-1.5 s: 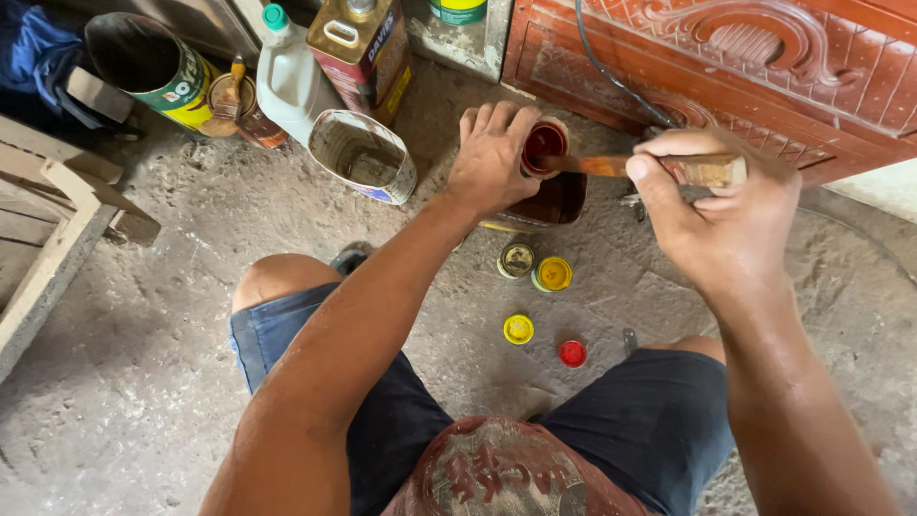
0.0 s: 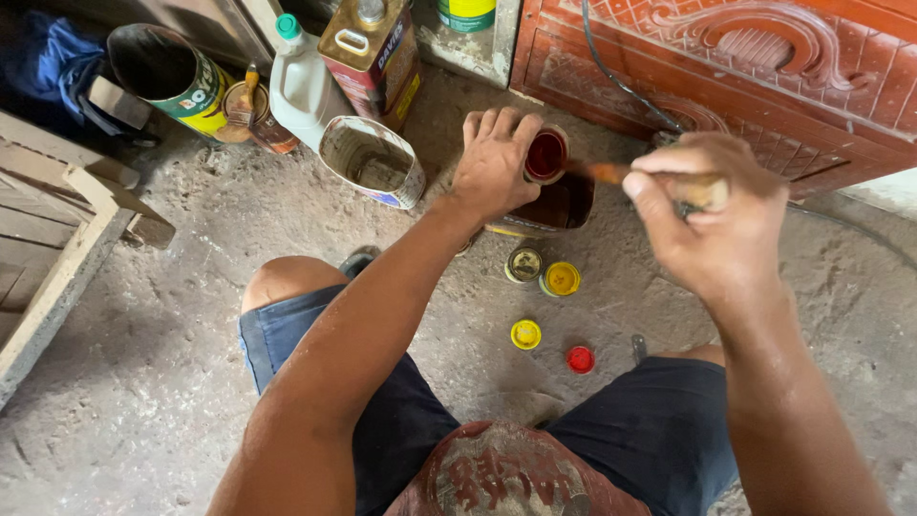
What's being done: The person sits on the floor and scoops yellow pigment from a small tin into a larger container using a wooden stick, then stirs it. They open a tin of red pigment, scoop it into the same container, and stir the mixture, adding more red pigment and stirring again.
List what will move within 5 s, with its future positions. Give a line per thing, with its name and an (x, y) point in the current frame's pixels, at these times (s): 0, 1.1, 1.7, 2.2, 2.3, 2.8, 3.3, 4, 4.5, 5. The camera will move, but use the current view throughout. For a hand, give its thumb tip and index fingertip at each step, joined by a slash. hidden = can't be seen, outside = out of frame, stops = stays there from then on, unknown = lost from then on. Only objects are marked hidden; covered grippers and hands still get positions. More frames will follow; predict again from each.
small tin of red pigment: (543, 155) (546, 153) (533, 163) (526, 163) (525, 165) (526, 172) (530, 173) (526, 171) hidden hidden
wooden stirring stick: (638, 179) (676, 180) (670, 200) (684, 208) (633, 204) (599, 202) (600, 211) (599, 208) (598, 207) (591, 212)
left hand: (531, 186)/(536, 122) (540, 182)/(543, 116) (520, 191)/(525, 136) (511, 192)/(525, 132) (509, 191)/(527, 130) (514, 180)/(534, 136) (515, 174)/(535, 125) (517, 171)/(531, 123) (515, 175)/(533, 124) (511, 176)/(527, 123)
right hand: (625, 171)/(641, 164) (697, 184)/(703, 176) (761, 216)/(747, 215) (758, 205)/(765, 207) (668, 197)/(674, 192) (594, 200)/(599, 194) (592, 207)/(596, 198) (587, 208)/(592, 197) (585, 207)/(590, 197) (581, 215)/(586, 203)

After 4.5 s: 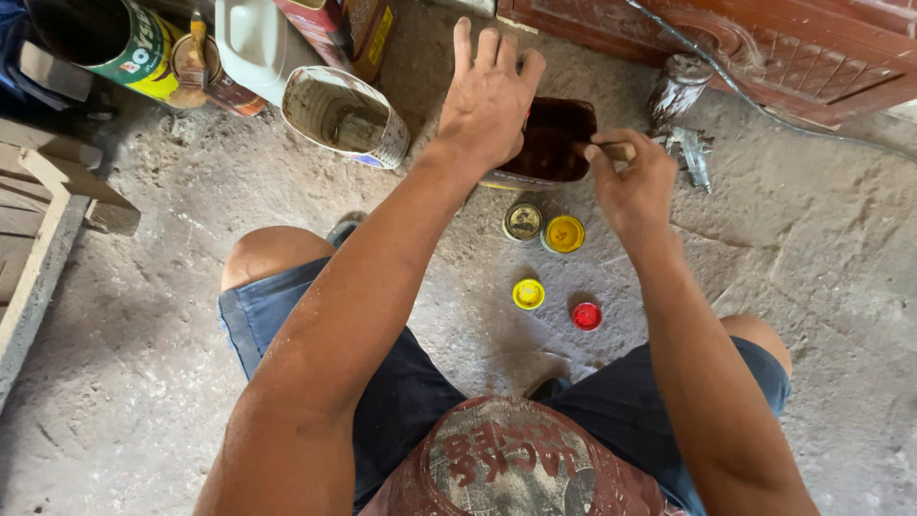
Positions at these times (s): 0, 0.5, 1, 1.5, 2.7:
small tin of red pigment: hidden hidden hidden (498, 101) (461, 256)
left hand: (509, 121)/(526, 59) (504, 122)/(518, 58) (502, 126)/(512, 57) (505, 117)/(473, 74) (470, 276)/(444, 227)
right hand: (588, 151)/(593, 140) (583, 161)/(588, 147) (580, 166)/(584, 151) (584, 153)/(588, 140) (608, 155)/(611, 144)

